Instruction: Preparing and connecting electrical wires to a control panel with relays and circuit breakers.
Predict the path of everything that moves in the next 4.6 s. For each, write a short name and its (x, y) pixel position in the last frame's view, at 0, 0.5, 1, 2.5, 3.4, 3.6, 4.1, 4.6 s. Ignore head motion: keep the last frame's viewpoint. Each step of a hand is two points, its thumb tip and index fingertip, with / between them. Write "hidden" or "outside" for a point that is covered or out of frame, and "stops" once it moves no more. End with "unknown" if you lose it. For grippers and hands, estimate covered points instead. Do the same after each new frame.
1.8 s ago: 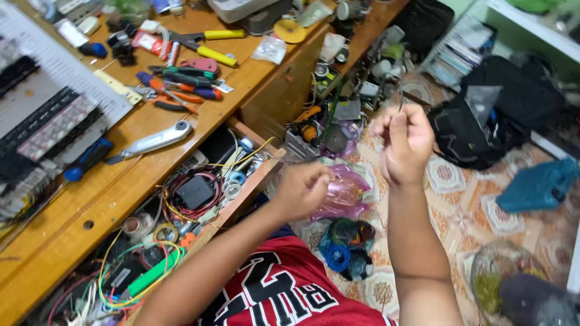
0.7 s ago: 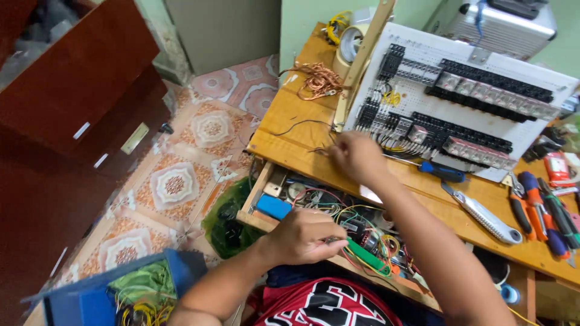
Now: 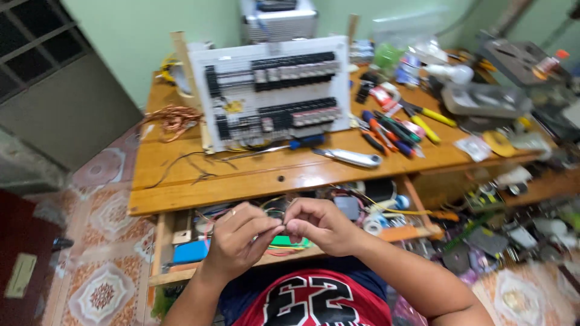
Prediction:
thin black wire with exposed copper: (283, 225) (405, 236) (438, 253) (114, 260) (149, 250) (155, 246) (140, 254) (165, 245)
left hand: (281, 228)/(278, 223) (405, 236)/(407, 235) (439, 259)/(429, 263) (125, 275)/(125, 259) (140, 256)/(150, 251) (146, 256)/(157, 244) (131, 262)/(140, 249) (167, 251)/(172, 239)
right hand: (288, 224)/(288, 228) (406, 238)/(406, 231) (446, 253)/(442, 249) (201, 169)/(201, 165) (144, 247)/(147, 248) (151, 242)/(154, 236) (140, 260)/(136, 251) (153, 253)/(155, 250)

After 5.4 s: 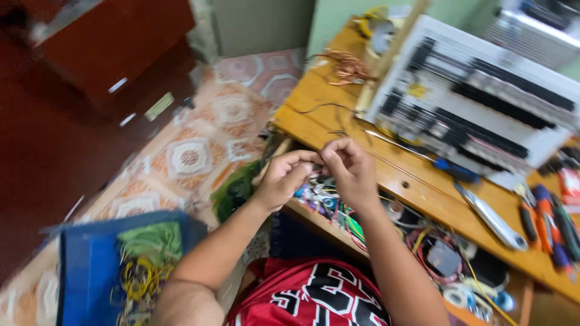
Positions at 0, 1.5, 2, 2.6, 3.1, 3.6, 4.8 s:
thin black wire with exposed copper: (322, 163) (295, 166) (298, 168) (293, 174) (307, 198) (286, 152) (291, 167)
left hand: (313, 165)/(323, 156) (293, 165)/(300, 163) (296, 165)/(297, 168) (298, 180)/(295, 186) (306, 190)/(302, 200) (282, 155)/(285, 152) (283, 170)/(293, 173)
right hand: (326, 152)/(329, 153) (299, 159)/(299, 168) (300, 175)/(302, 163) (295, 164)/(297, 167) (321, 129)/(304, 154) (329, 122)/(331, 118) (296, 162)/(297, 159)

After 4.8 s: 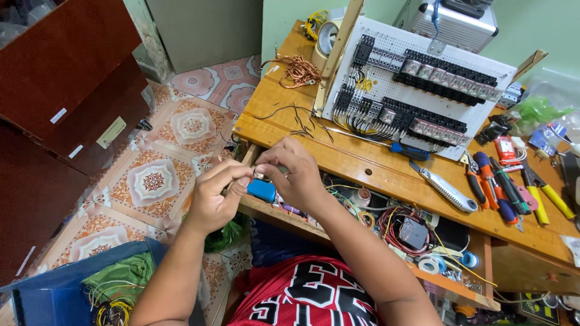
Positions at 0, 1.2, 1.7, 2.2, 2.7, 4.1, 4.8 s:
thin black wire with exposed copper: (254, 171) (261, 174) (254, 183) (250, 179) (250, 176) (254, 173) (254, 170)
left hand: (245, 176)/(257, 177) (257, 184)/(266, 177) (251, 188)/(253, 184) (251, 180)/(258, 181) (249, 178)/(257, 178) (243, 163)/(251, 164) (250, 167)/(247, 164)
right hand: (257, 166)/(259, 162) (268, 166)/(262, 174) (255, 180)/(250, 174) (250, 183)/(252, 179) (251, 182)/(250, 177) (291, 138)/(293, 134) (261, 176)/(259, 170)

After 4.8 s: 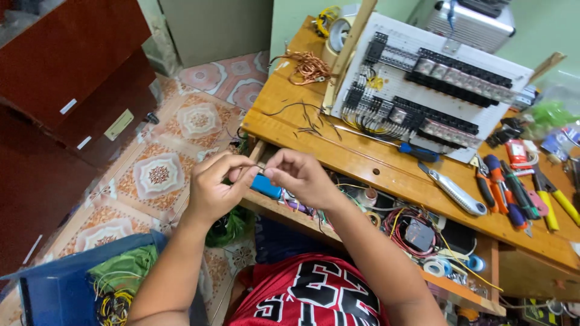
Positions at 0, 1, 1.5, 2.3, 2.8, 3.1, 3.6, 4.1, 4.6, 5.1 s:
thin black wire with exposed copper: (260, 168) (264, 173) (272, 165) (283, 166) (272, 164) (273, 162) (287, 159) (290, 167) (279, 174) (278, 167)
left hand: (256, 166)/(253, 163) (265, 173)/(262, 180) (273, 169)/(268, 166) (280, 169)/(277, 164) (269, 169)/(274, 169) (270, 164)/(280, 166) (278, 169)/(286, 159) (280, 175)/(292, 160) (275, 178)/(283, 182) (279, 170)/(284, 176)
right hand: (267, 174)/(264, 168) (264, 164)/(263, 167) (272, 152)/(270, 154) (292, 151)/(278, 154) (274, 163)/(274, 159) (274, 161)/(275, 163) (294, 149)/(291, 155) (299, 149)/(296, 155) (278, 173)/(279, 169) (279, 168)/(281, 165)

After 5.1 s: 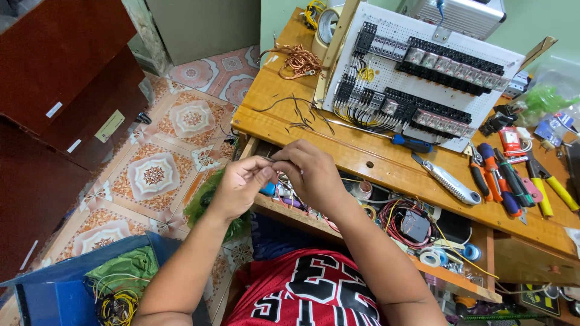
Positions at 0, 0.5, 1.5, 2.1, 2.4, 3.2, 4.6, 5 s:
thin black wire with exposed copper: (272, 162) (281, 155) (287, 161) (292, 169) (283, 159) (275, 159) (274, 169) (281, 164)
left hand: (273, 165)/(278, 171) (273, 166)/(283, 161) (282, 172)/(288, 162) (284, 186)/(291, 176) (272, 184)/(280, 173) (247, 146)/(261, 146) (268, 167)/(273, 178) (265, 167)/(282, 179)
right hand: (273, 163)/(274, 160) (283, 153)/(279, 154) (291, 135)/(289, 139) (305, 114)/(302, 117) (291, 113)/(290, 118) (289, 167)/(286, 173) (278, 166)/(279, 167) (281, 156)/(281, 160)

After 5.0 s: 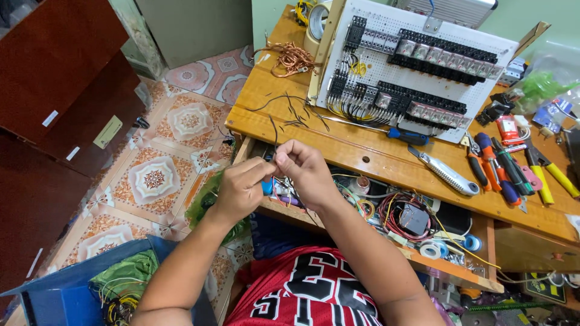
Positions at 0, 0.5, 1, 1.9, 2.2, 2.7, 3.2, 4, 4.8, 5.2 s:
thin black wire with exposed copper: (275, 163) (278, 167) (286, 181) (265, 156) (267, 154) (263, 168) (267, 158) (254, 152) (206, 183) (222, 183)
left hand: (260, 166)/(278, 178) (262, 173)/(285, 179) (266, 193)/(288, 193) (236, 160)/(247, 157) (267, 169)/(266, 146) (258, 172)/(257, 168) (262, 158)/(272, 163) (254, 152)/(261, 151) (235, 183)/(239, 197) (228, 181)/(227, 175)
right hand: (276, 155)/(276, 159) (279, 133)/(277, 142) (288, 117)/(285, 125) (273, 151)/(274, 153) (273, 150)/(277, 154) (269, 166)/(273, 162) (271, 161)/(274, 160) (259, 155)/(253, 157) (233, 123)/(234, 133) (270, 104)/(275, 110)

